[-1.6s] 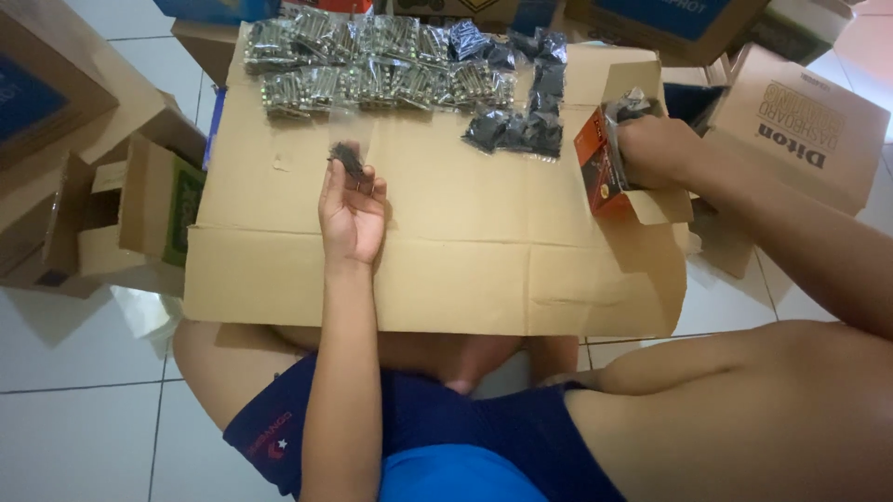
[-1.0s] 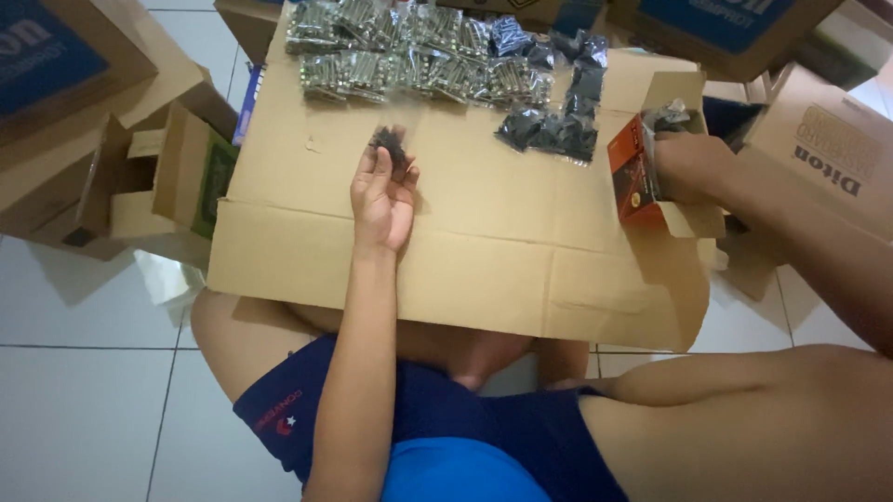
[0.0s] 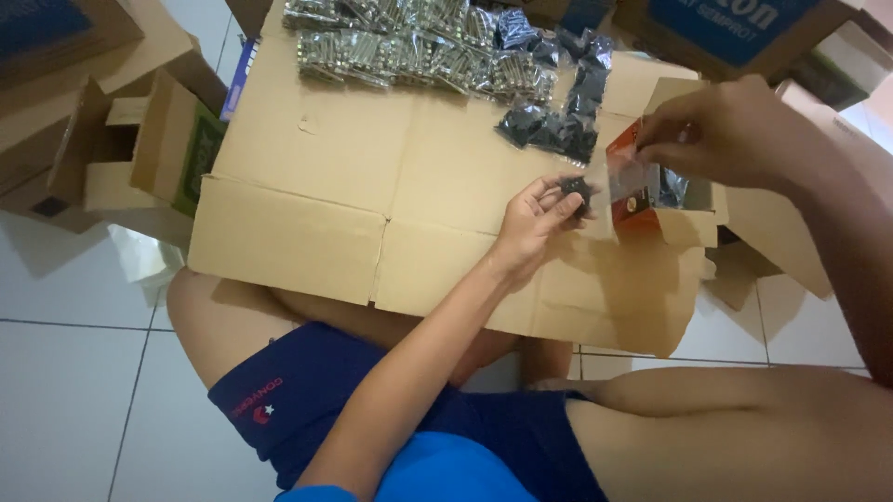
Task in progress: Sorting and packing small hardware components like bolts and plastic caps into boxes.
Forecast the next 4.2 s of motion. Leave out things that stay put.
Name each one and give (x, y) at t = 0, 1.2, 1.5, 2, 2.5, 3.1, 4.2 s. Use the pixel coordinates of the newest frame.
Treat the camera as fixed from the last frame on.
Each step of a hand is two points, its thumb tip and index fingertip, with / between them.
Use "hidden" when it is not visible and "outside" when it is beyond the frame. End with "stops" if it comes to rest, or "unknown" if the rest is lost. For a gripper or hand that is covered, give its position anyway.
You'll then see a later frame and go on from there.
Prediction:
small clear plastic bag of black screws: (580, 190) (562, 176) (463, 132) (450, 132) (452, 135) (454, 135) (547, 185)
left hand: (574, 202)/(580, 177) (549, 190)/(555, 167) (455, 151)/(458, 129) (444, 151)/(446, 128) (446, 154)/(447, 144) (457, 155)/(453, 133) (545, 207)/(542, 173)
right hand: (666, 157)/(651, 143) (671, 132)/(657, 122) (688, 176)/(672, 167) (664, 193)/(673, 184) (674, 189)/(680, 187) (675, 189)/(679, 186) (608, 154)/(613, 141)

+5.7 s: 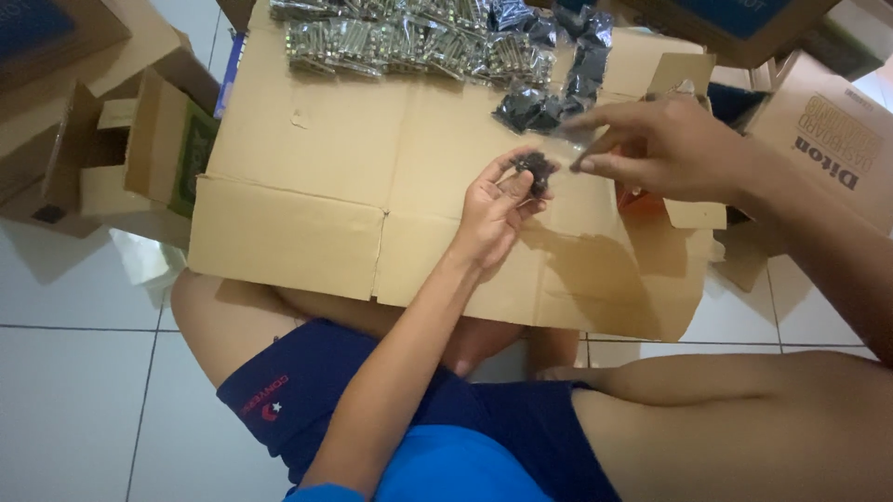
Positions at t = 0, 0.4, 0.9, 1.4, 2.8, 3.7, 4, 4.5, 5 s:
small clear plastic bag of black screws: (536, 166) (386, 119) (374, 124) (378, 125) (541, 148) (547, 147) (549, 147) (446, 108) (382, 83)
left hand: (525, 178)/(529, 150) (372, 131)/(382, 109) (356, 133)/(370, 116) (363, 133)/(377, 117) (535, 153)/(540, 133) (537, 158)/(540, 130) (536, 159)/(542, 132) (431, 114)/(446, 104) (369, 92)/(388, 77)
right hand: (594, 166)/(568, 122) (699, 145)/(668, 147) (659, 169)/(656, 150) (664, 171)/(666, 157) (671, 148)/(668, 142) (602, 103)/(618, 92) (594, 146)/(591, 150) (712, 109)/(697, 103) (657, 159)/(671, 150)

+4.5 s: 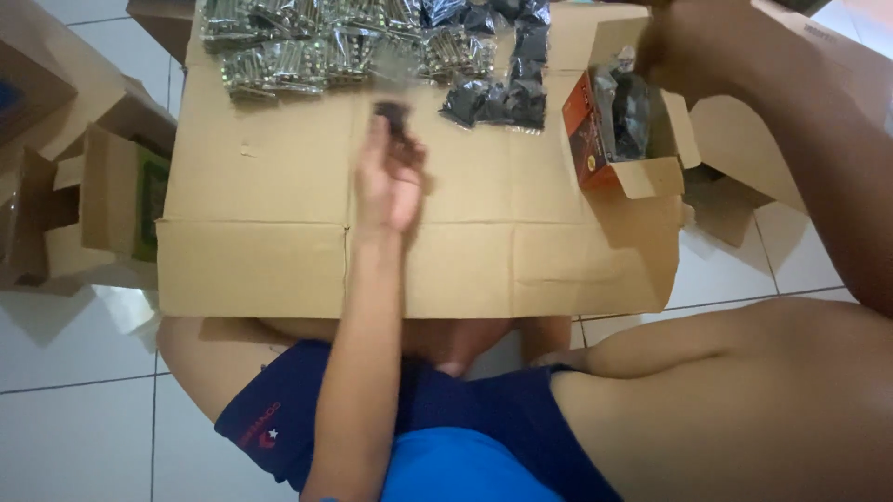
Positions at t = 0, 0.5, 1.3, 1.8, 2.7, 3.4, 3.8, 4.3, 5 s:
small clear plastic bag of black screws: (392, 114) (326, 100) (423, 26) (465, 39) (493, 91) (476, 85) (474, 77) (461, 85) (374, 94)
left hand: (377, 123)/(392, 110) (313, 111)/(332, 92) (414, 40)/(419, 13) (451, 45)/(464, 27) (469, 105)/(474, 87) (467, 100)/(469, 78) (453, 91)/(460, 70) (449, 93)/(453, 75) (368, 106)/(368, 93)
right hand: (660, 70)/(646, 66) (619, 129)/(633, 118) (612, 61)/(610, 50) (528, 24)/(530, 17) (523, 55)/(521, 64) (506, 76)/(488, 62) (607, 27)/(609, 18) (589, 146)/(628, 154) (638, 99)/(641, 100)

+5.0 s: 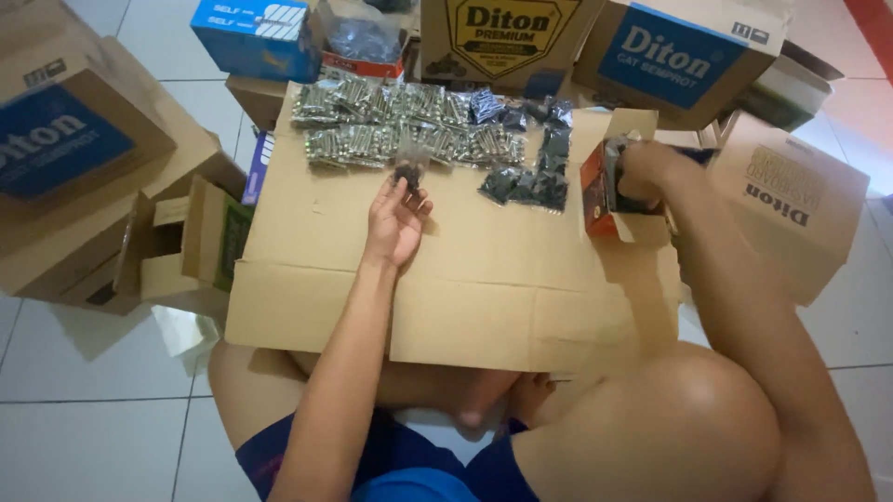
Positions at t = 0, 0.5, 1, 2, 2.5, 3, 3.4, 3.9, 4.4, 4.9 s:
small clear plastic bag of black screws: (409, 170) (414, 178) (416, 176) (529, 192) (524, 191) (525, 191) (526, 191) (525, 191) (518, 189) (538, 195)
left hand: (403, 179)/(404, 169) (408, 181)/(409, 173) (409, 181)/(409, 174) (524, 201)/(524, 182) (514, 198)/(518, 185) (513, 196)/(519, 185) (514, 197)/(520, 185) (514, 196)/(519, 184) (511, 193)/(512, 181) (527, 203)/(528, 184)
right hand: (630, 190)/(633, 190) (617, 182)/(618, 179) (616, 180)/(615, 176) (552, 187)/(548, 183) (586, 154)/(582, 138) (617, 196)/(621, 190) (621, 187)/(623, 194) (623, 191)/(624, 196) (622, 166)/(630, 160) (582, 179)/(576, 170)

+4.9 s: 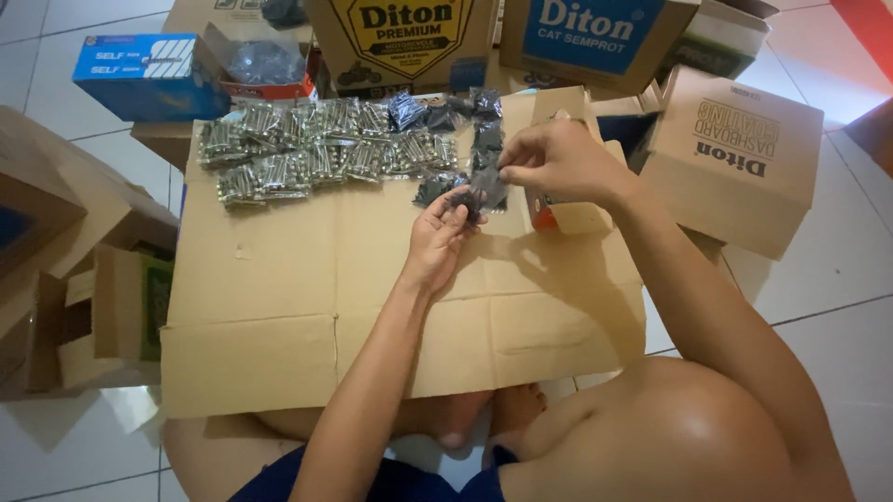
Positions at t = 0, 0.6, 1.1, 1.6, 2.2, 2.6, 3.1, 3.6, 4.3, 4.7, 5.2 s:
small clear plastic bag of black screws: (473, 199) (481, 186) (467, 202) (420, 188) (330, 187) (339, 188) (341, 190) (341, 190) (481, 214) stops
left hand: (465, 208)/(466, 186) (458, 208)/(465, 190) (450, 206)/(464, 192) (406, 197)/(412, 186) (319, 198)/(328, 191) (327, 201)/(332, 196) (329, 202)/(335, 196) (330, 202)/(337, 196) (472, 222)/(473, 207) stops
right hand: (510, 179)/(504, 169) (494, 165)/(484, 165) (478, 178)/(470, 179) (566, 150)/(568, 146) (569, 179)/(572, 179) (562, 173)/(564, 176) (565, 176)/(567, 174) (563, 180)/(567, 178) (516, 172)/(506, 169) (521, 174)/(516, 169) (503, 188)/(495, 190)

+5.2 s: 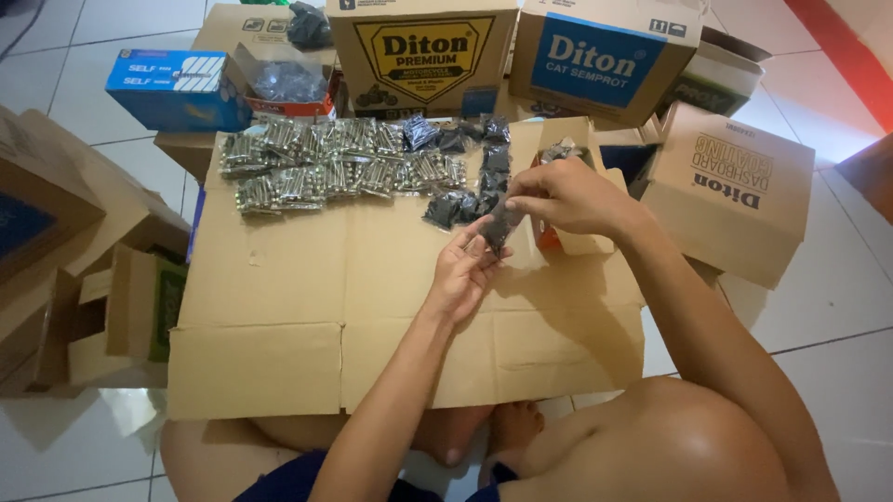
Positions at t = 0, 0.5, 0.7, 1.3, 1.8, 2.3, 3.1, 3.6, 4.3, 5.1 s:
small clear plastic bag of black screws: (497, 229) (489, 222) (443, 211) (343, 200) (351, 204) (361, 206) (500, 229) (509, 227) (533, 233) (533, 218)
left hand: (482, 238)/(486, 218) (476, 236)/(478, 224) (432, 219)/(434, 210) (334, 213)/(339, 206) (342, 218)/(347, 209) (352, 216)/(354, 206) (493, 243)/(489, 224) (515, 257)/(461, 218) (628, 450)/(644, 396) (556, 468)/(526, 450)
right hand: (513, 203)/(505, 205) (516, 203)/(503, 190) (564, 170)/(559, 160) (573, 199)/(576, 201) (579, 189)/(578, 194) (576, 190)/(578, 190) (544, 206)/(535, 203) (533, 210)/(524, 208) (549, 210)/(549, 210) (546, 196)/(545, 193)

